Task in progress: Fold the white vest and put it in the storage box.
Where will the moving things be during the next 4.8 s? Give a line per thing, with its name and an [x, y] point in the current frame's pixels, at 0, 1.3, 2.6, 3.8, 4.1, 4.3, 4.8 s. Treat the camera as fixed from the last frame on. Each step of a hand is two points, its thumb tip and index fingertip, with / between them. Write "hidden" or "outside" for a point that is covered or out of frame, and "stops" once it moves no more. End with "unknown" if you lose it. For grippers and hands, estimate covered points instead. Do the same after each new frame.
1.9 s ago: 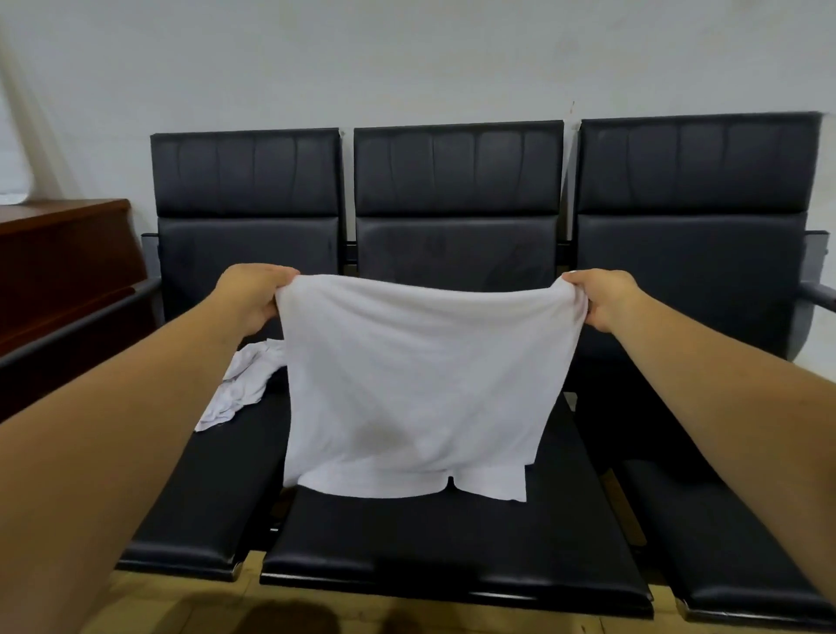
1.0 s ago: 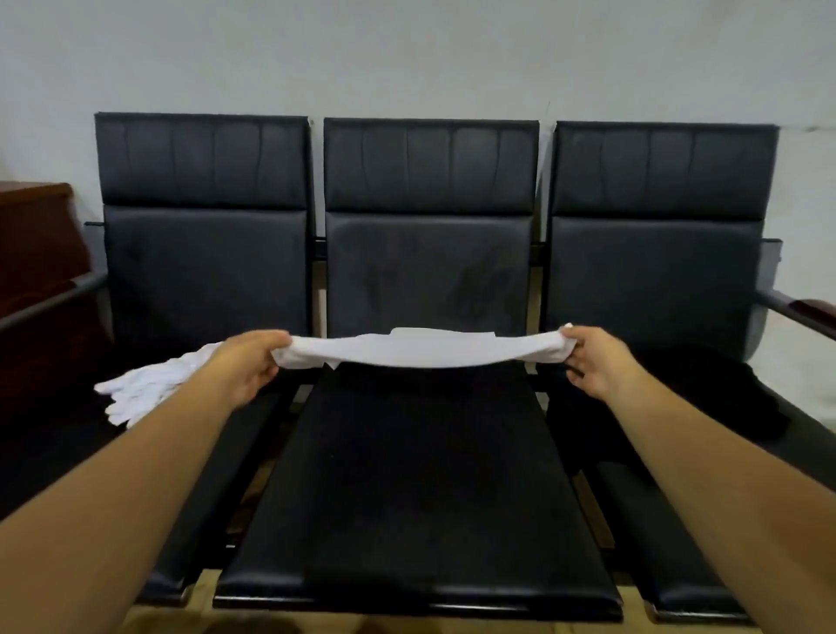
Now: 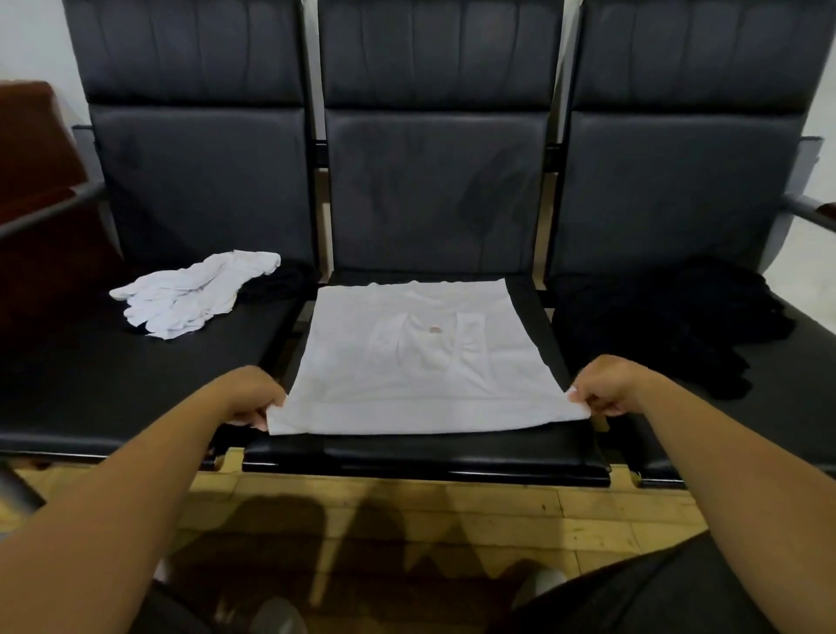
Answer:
white vest: [422, 359] [432, 398] [420, 411] [422, 366] stops
left hand: [271, 409]/[270, 418] [396, 319]/[392, 319] [352, 293]/[339, 294] [294, 394]/[299, 391] [280, 394]/[292, 394] [265, 381]/[284, 381] [342, 337]/[291, 331]
right hand: [582, 404]/[582, 405] [473, 321]/[473, 323] [481, 294]/[499, 294] [550, 389]/[547, 389] [558, 394]/[546, 395] [573, 388]/[565, 391] [427, 360]/[441, 332]

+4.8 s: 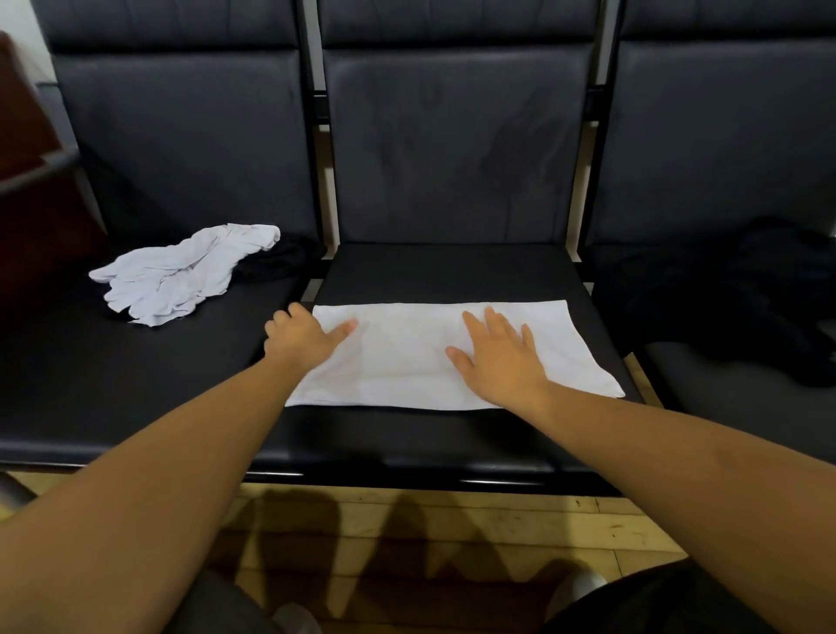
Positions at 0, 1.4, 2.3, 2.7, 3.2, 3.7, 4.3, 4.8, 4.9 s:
white vest: [441, 356] [416, 380] [432, 377] [426, 365] [364, 319] [95, 388] outside outside outside
left hand: [353, 321]/[293, 314] [438, 311]/[430, 305] [391, 347]/[370, 351] [407, 322]/[409, 317] [310, 287]/[342, 275] outside/[22, 370] outside outside outside
right hand: [453, 347]/[468, 313] [462, 301]/[438, 336] [477, 363]/[490, 368] [491, 348]/[500, 359] [400, 271]/[387, 296] [106, 322]/[130, 322] outside outside outside

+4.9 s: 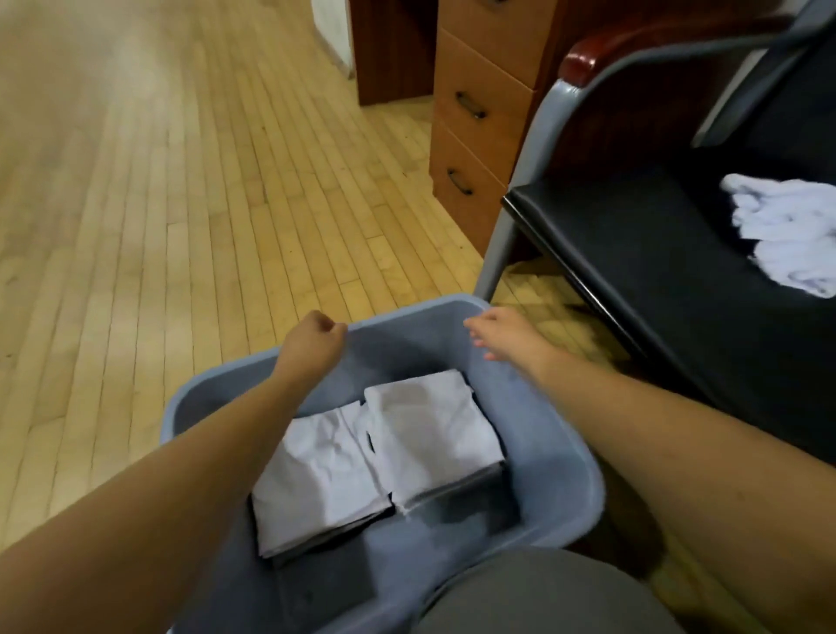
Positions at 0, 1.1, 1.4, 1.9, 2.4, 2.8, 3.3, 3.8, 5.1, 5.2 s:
white vest: [788, 229] [806, 225] outside outside outside outside outside outside outside outside
left hand: [339, 321]/[334, 330] [810, 211]/[785, 253] outside unknown
right hand: [463, 322]/[466, 337] outside outside unknown

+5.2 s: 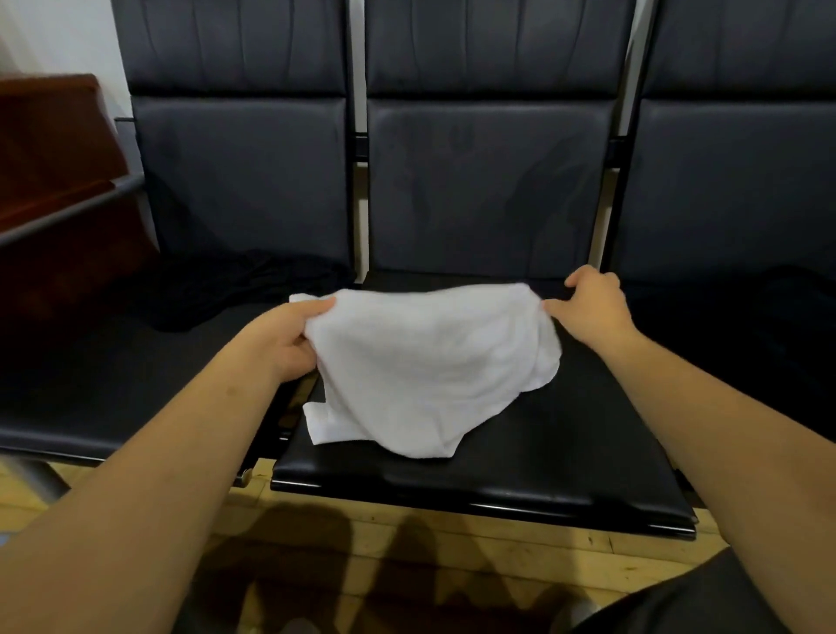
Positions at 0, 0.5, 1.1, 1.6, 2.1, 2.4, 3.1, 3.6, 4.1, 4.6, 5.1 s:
white vest: [425, 363] [415, 391] [436, 219] [468, 233] [433, 249] [447, 280] [453, 150] [451, 361] [458, 384] stops
left hand: [339, 305]/[339, 308] [343, 335]/[348, 346] [307, 112]/[324, 104] [225, 15]/[261, 38] [238, 100]/[263, 105] [275, 138]/[283, 142] [293, 82]/[301, 86] [320, 411]/[317, 403] [306, 427]/[302, 432] [391, 413]/[364, 375] [364, 412]/[341, 401]
right hand: [539, 303]/[561, 294] [497, 381]/[505, 378] [609, 105]/[595, 104] [661, 59]/[627, 65] [626, 132]/[619, 129] [628, 153]/[623, 152] [632, 80]/[637, 62] [578, 408]/[581, 407] [623, 437]/[623, 428] [529, 389]/[550, 381] [537, 388]/[557, 390]

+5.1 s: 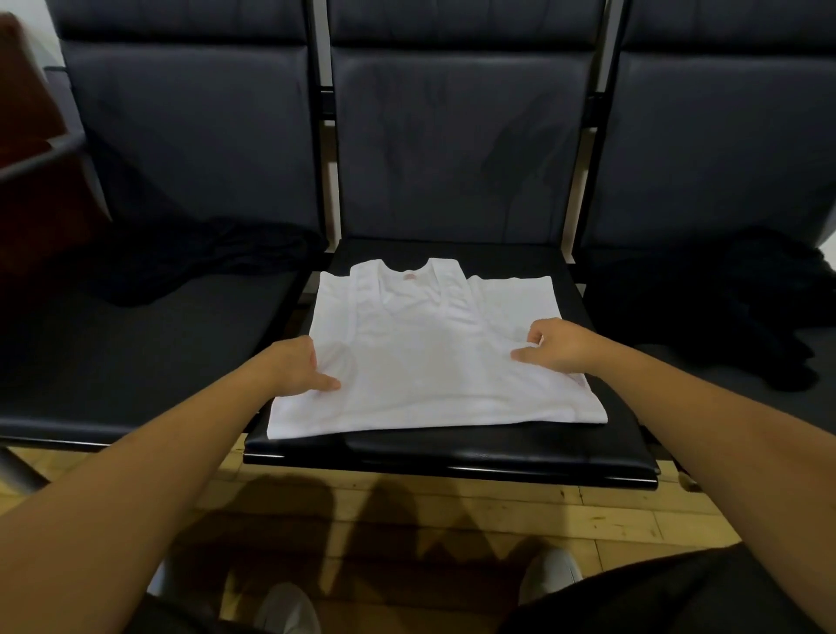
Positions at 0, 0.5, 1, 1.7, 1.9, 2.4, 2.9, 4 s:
white vest: [435, 350] [434, 347] [439, 294] [445, 241] [452, 240] [443, 155] [436, 335] [444, 372]
left hand: [339, 382]/[314, 373] [323, 358]/[322, 355] [294, 223]/[292, 223] [258, 6]/outside [289, 16]/outside [282, 90]/[289, 87] [311, 407]/[317, 408] [377, 327]/[350, 300]
right hand: [512, 352]/[531, 354] [529, 341]/[523, 329] [575, 218]/[568, 220] [651, 24]/[646, 14] [623, 21]/[625, 8] [621, 108]/[613, 92] [593, 413]/[594, 397] [514, 330]/[538, 328]

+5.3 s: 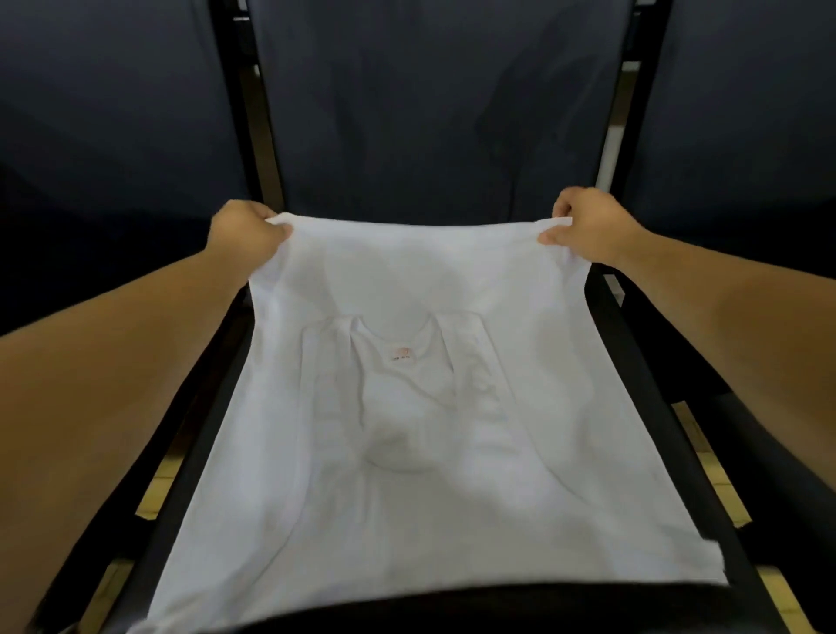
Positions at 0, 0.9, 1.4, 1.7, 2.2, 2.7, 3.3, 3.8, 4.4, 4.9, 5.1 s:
white vest: [425, 412] [434, 437] [430, 433] [425, 436] [429, 435] [351, 512] [420, 455] [428, 468] [357, 428] outside outside
left hand: [288, 221]/[279, 221] [176, 475]/[177, 482] [172, 526]/[177, 539] [240, 434]/[194, 462] [267, 444]/[233, 464] [250, 417]/[273, 384] [363, 398]/[369, 395] [348, 413]/[317, 417] [285, 385]/[306, 371] outside outside
right hand: [540, 235]/[556, 224] [708, 442]/[687, 448] [696, 481]/[671, 457] [528, 438]/[546, 391] [452, 461]/[457, 396] [343, 479]/[353, 458] [476, 458]/[483, 444] [553, 508]/[546, 524] [448, 393]/[445, 404] outside outside

